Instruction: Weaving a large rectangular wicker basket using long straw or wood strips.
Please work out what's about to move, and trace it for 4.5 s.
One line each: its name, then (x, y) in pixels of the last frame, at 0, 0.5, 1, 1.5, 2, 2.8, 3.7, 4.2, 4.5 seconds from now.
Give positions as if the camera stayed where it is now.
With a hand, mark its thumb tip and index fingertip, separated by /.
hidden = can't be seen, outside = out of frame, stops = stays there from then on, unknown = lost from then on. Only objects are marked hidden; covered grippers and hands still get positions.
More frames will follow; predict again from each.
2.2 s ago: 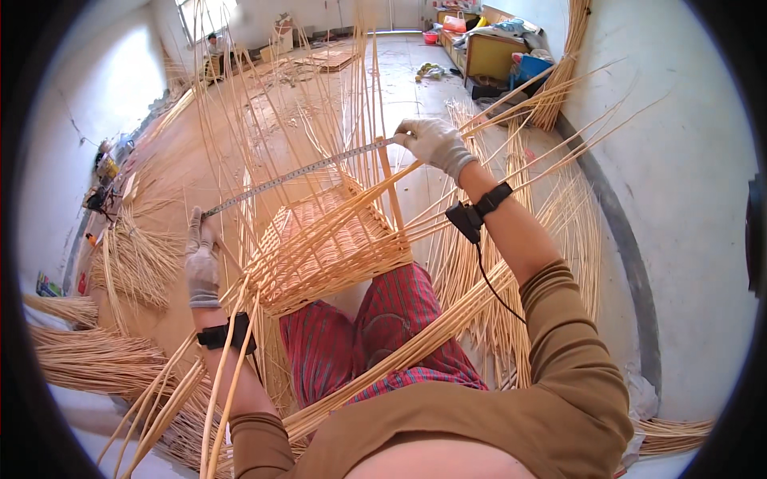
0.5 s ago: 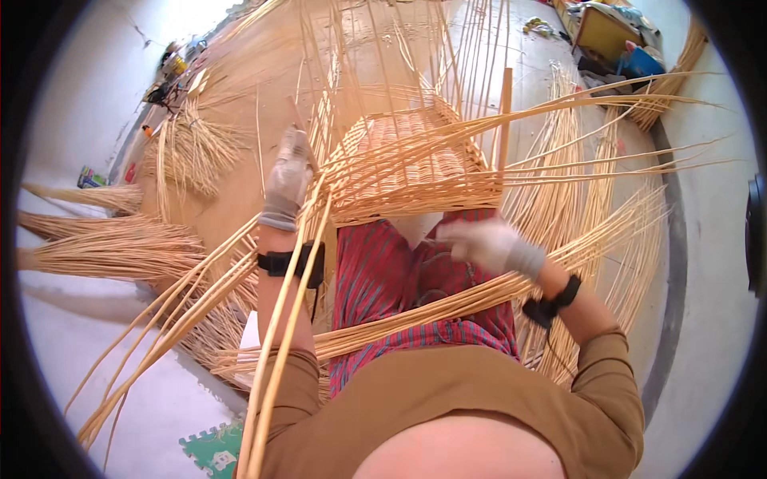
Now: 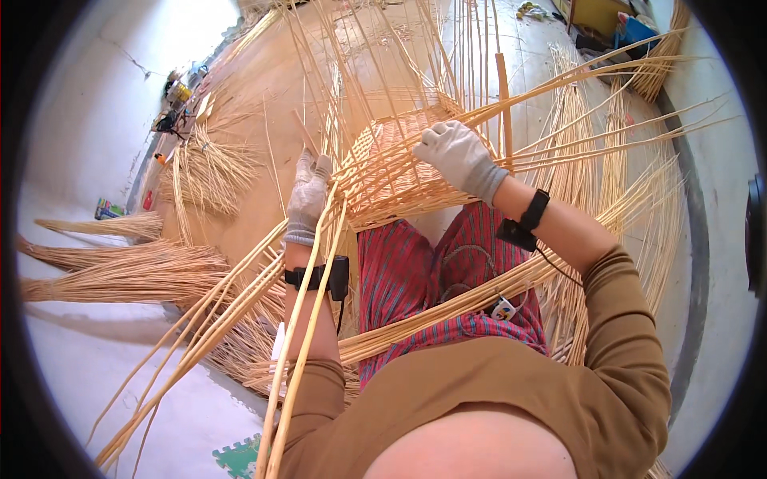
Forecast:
rectangular wicker basket: (413, 168) (410, 169) (425, 165) (429, 154) (420, 160) (420, 159) (430, 147) (419, 154) (420, 156)
long wicker weaving strip: (503, 105) (501, 106) (501, 222) (542, 215) (604, 174) (557, 134) (325, 61) (573, 72) (598, 105)
left hand: (322, 155)/(310, 151) (328, 158)/(311, 153) (323, 180)/(313, 165) (368, 149)/(343, 138) (371, 145)/(347, 140) (369, 189)/(379, 205) (381, 179)/(379, 193) (394, 180)/(383, 190) (374, 176)/(369, 180)
right hand: (433, 156)/(422, 149) (423, 172)/(420, 167) (446, 217)/(437, 207) (441, 191)/(439, 169) (346, 83)/(348, 74) (461, 192)/(461, 187) (324, 96)/(331, 67) (495, 152)/(473, 165) (507, 150)/(501, 152)

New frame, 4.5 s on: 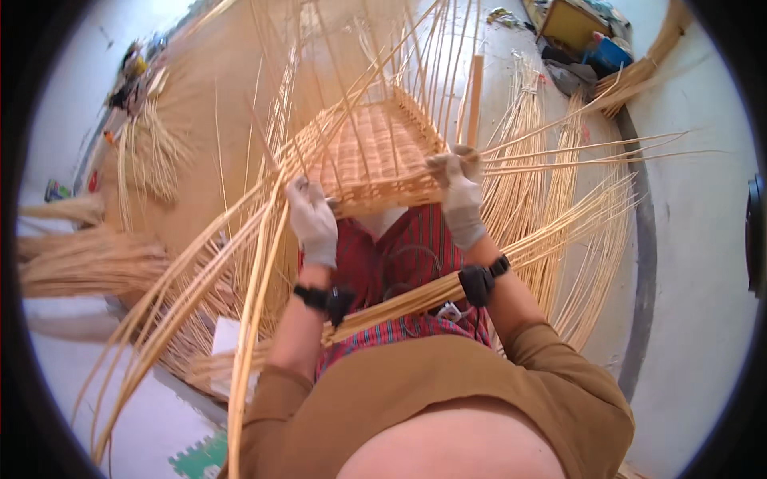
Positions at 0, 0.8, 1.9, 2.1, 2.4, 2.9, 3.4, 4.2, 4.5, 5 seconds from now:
long wicker weaving strip: (563, 120) (558, 122) (505, 138) (504, 142) (506, 148) (329, 188) (433, 60) hidden hidden hidden
left hand: (319, 172)/(313, 175) (385, 164)/(375, 170) (423, 166)/(416, 168) (440, 166)/(434, 134) (438, 184)/(438, 151) (402, 161)/(399, 142) (448, 78)/(445, 85) (251, 238)/(255, 235) (268, 258)/(263, 244) (287, 217)/(280, 218)
right hand: (462, 155)/(455, 157) (488, 150)/(485, 144) (528, 133)/(531, 125) (532, 124)/(530, 115) (542, 133)/(531, 124) (448, 139)/(454, 125) (428, 151)/(447, 147) (371, 196)/(372, 178) (272, 337)/(263, 317) (273, 358)/(282, 341)

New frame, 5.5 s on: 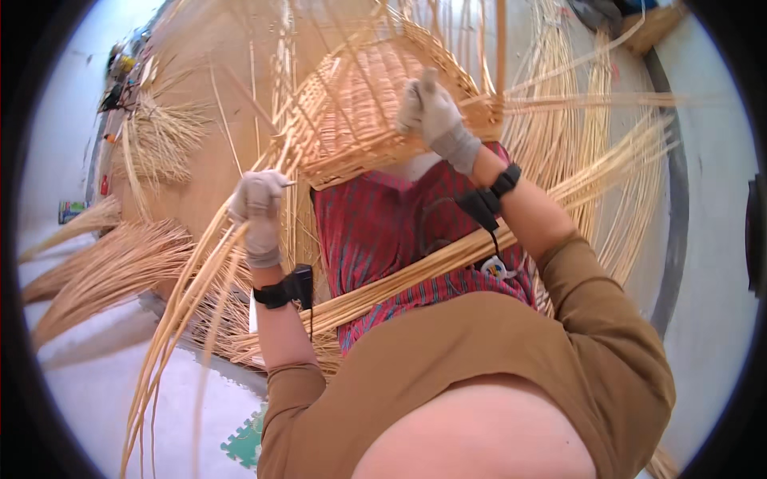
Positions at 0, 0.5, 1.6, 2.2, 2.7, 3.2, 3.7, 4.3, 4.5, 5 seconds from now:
rectangular wicker basket: (381, 108) (374, 102) (390, 95) (372, 101) (384, 115) (377, 110) (382, 106) (388, 117) stops
long wicker weaving strip: (413, 90) (523, 60) (245, 40) (510, 40) (291, 53) (277, 29) (557, 188) (571, 133) (591, 131) (422, 39)
left hand: (257, 187)/(272, 194) (330, 165)/(309, 156) (330, 148)/(311, 150) (327, 163)/(314, 158) (356, 138)/(359, 152) (356, 132)/(361, 149) (375, 137)/(359, 142) (366, 136)/(347, 145) (348, 134)/(336, 140) (420, 113)/(416, 130)
right hand: (415, 77)/(402, 107) (419, 117)/(419, 111) (287, 68)/(274, 38) (427, 109)/(425, 101) (355, 102)/(339, 88) (327, 72)/(316, 41) (439, 104)/(428, 131) (432, 102)/(423, 137) (493, 100)/(486, 108) (412, 9)/outside

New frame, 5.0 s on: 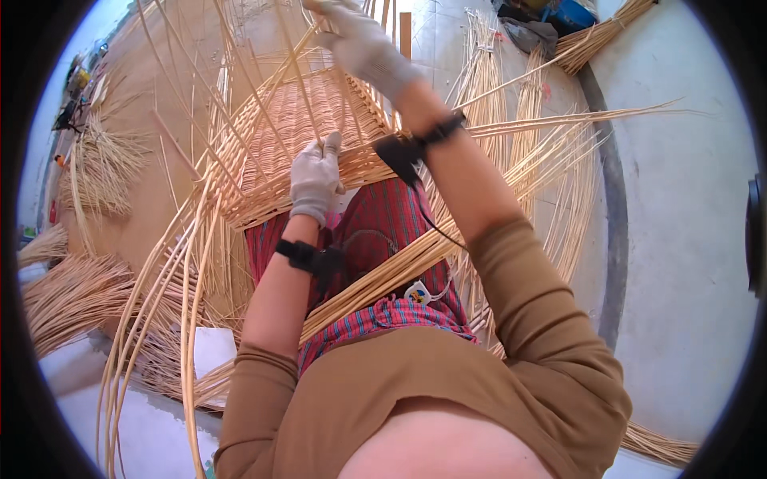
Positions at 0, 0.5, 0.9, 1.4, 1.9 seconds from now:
rectangular wicker basket: (306, 144) (306, 148) (316, 150) (323, 140) (323, 135)
long wicker weaving strip: (336, 60) (496, 135) (477, 152) stops
long wicker weaving strip: hidden hidden (211, 349) (213, 93) (213, 72)
left hand: (340, 136)/(336, 153) (332, 154)/(323, 149) (236, 211)/(228, 211) (247, 228)/(226, 200) (249, 222)/(231, 192)
right hand: (332, 34)/(342, 4) (466, 145)/(457, 143) (277, 284)/(268, 274) (223, 131)/(282, 110) (226, 123)/(243, 102)

